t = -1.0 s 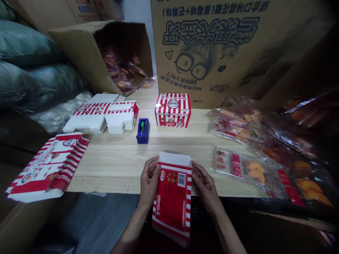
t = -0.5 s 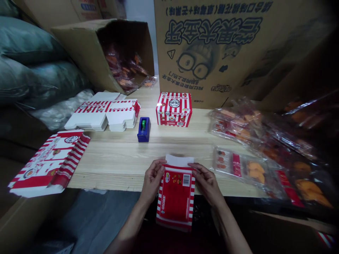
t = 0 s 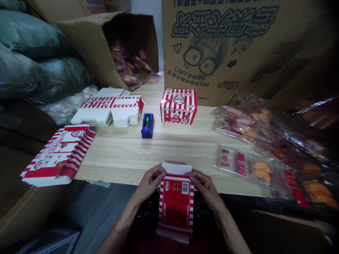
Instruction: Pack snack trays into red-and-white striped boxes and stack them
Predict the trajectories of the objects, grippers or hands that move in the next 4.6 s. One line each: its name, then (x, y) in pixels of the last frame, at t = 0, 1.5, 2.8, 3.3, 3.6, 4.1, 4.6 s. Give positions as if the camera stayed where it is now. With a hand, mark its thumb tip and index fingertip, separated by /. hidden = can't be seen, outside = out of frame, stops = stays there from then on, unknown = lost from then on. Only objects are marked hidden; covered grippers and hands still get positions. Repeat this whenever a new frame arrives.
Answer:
flat red-and-white striped snack box: (176, 202) (180, 196) (181, 202) (184, 206) (186, 205) (174, 191) (175, 189)
blue tape dispenser: (148, 126) (148, 126) (148, 126) (148, 126) (148, 126) (148, 126) (141, 130)
left hand: (166, 173)/(165, 178) (173, 164)/(178, 158) (176, 169)/(182, 171) (175, 188)/(183, 173) (177, 182)/(184, 176) (163, 143)/(156, 134) (136, 135)/(133, 136)
right hand: (191, 177)/(186, 172) (184, 163)/(181, 159) (188, 173)/(182, 170) (193, 183)/(186, 175) (192, 185)/(187, 174) (189, 162)/(184, 160) (192, 165)/(189, 160)

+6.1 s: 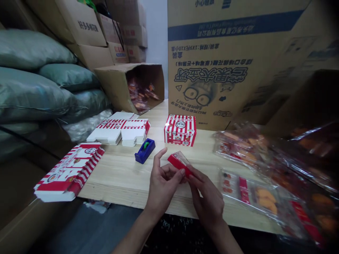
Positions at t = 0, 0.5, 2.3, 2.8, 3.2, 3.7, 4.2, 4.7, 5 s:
flat red-and-white striped snack box: (180, 165) (181, 163) (179, 180) (180, 171) (201, 176) (185, 193) (183, 194) (181, 189) (179, 186)
clear-wrapped snack tray: (250, 195) (250, 195) (168, 177) (116, 178) (130, 188) (144, 197) (148, 196) (157, 186) (164, 171)
left hand: (186, 168)/(167, 148) (185, 165)/(169, 150) (161, 178)/(164, 173) (114, 185)/(107, 181) unknown
right hand: (191, 183)/(186, 174) (192, 176)/(187, 165) (202, 193)/(210, 163) (184, 184)/(180, 161) (200, 187)/(196, 162) (186, 211)/(178, 177) (186, 214)/(175, 179) (180, 207)/(175, 175) (174, 200)/(181, 168)

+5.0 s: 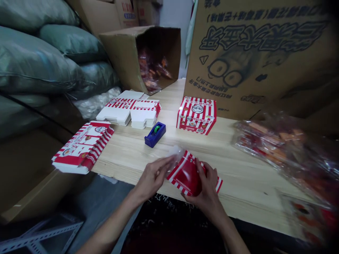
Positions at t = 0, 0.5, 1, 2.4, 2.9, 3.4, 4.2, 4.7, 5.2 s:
flat red-and-white striped snack box: (193, 177) (203, 167) (202, 168) (195, 234) (195, 235) (196, 239) (198, 235) (195, 235) (195, 241)
clear-wrapped snack tray: (175, 158) (200, 162) (200, 163) (197, 206) (196, 205) hidden hidden hidden hidden
left hand: (170, 166)/(176, 156) (193, 171)/(195, 157) (192, 162)/(195, 155) (184, 192)/(185, 194) (186, 199)/(187, 194) (185, 201)/(192, 198) (194, 197)/(202, 195) (192, 196)/(199, 197) (185, 212)/(197, 198)
right hand: (185, 189)/(197, 159) (222, 166)/(216, 156) (213, 163)/(212, 161) (216, 202)/(209, 193) (210, 204)/(210, 201) (214, 211)/(206, 204) (206, 202)/(201, 195) (205, 201)/(197, 196) (208, 214)/(197, 202)

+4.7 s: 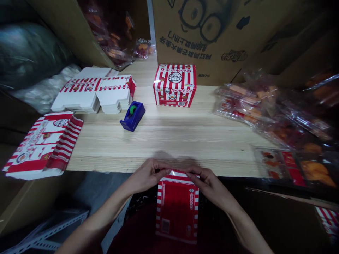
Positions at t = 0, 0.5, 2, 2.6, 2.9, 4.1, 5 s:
flat red-and-white striped snack box: (177, 206) (178, 211) (183, 155) (169, 159) (171, 148) (208, 154) (194, 123)
blue tape dispenser: (133, 116) (133, 116) (130, 128) (131, 131) stops
large red-and-white striped carton: (175, 85) (175, 85) (175, 85) (175, 85) (175, 85) (176, 83) (156, 85)
left hand: (174, 171)/(181, 170) (167, 188)/(179, 172) (121, 130)/(118, 135) (113, 141)/(112, 145) (162, 145)/(149, 125) (178, 97)/(183, 75) unknown
right hand: (187, 172)/(179, 170) (190, 183)/(179, 175) (199, 157)/(192, 143) (185, 158)/(174, 152) (184, 156)/(177, 148) (228, 156)/(222, 144) (199, 97)/(198, 87)

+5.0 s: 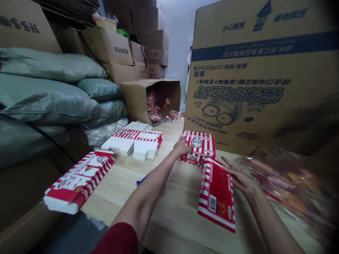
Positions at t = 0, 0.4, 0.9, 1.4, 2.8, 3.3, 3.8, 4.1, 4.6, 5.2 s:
flat red-and-white striped snack box: (218, 193) (190, 188) (222, 145) (201, 159) (197, 156) (184, 151) stops
large red-and-white striped carton: (182, 146) (176, 145) (161, 138) stops
flat red-and-white striped snack box: (81, 176) (81, 176) (81, 176) (81, 176) (81, 176) (82, 176) (146, 193) (197, 242) outside outside
right hand: (222, 167)/(220, 156) (191, 162)/(187, 150) (221, 149)/(222, 139) (195, 157)/(195, 152) (196, 170)/(195, 163) (186, 168)/(187, 159) (194, 235)/(193, 207) (210, 238)/(213, 213) outside outside

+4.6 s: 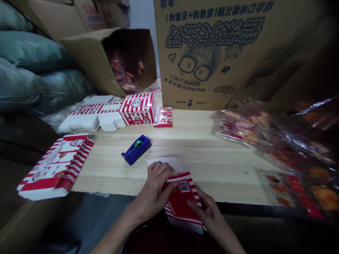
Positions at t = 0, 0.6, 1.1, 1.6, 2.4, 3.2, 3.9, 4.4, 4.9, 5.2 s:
flat red-and-white striped snack box: (180, 195) (192, 200) (182, 199) (182, 203) (179, 210) (181, 216) (181, 218) (181, 220) (181, 216) (182, 216)
left hand: (178, 183)/(179, 181) (192, 218)/(186, 193) (172, 195)/(173, 187) (165, 177)/(166, 171) (167, 183)/(163, 174) (172, 178)/(171, 168) (172, 183)/(177, 178) (171, 189)/(177, 188) (176, 181)/(180, 178) (175, 183)/(181, 181)
right hand: (188, 200)/(183, 189) (194, 198)/(192, 191) (198, 200)/(190, 182) (197, 197)/(198, 174) (193, 189)/(192, 179) (194, 182)/(189, 169) (193, 184)/(189, 180) (194, 191)/(187, 187) (189, 182)/(183, 177) (191, 185)/(184, 179)

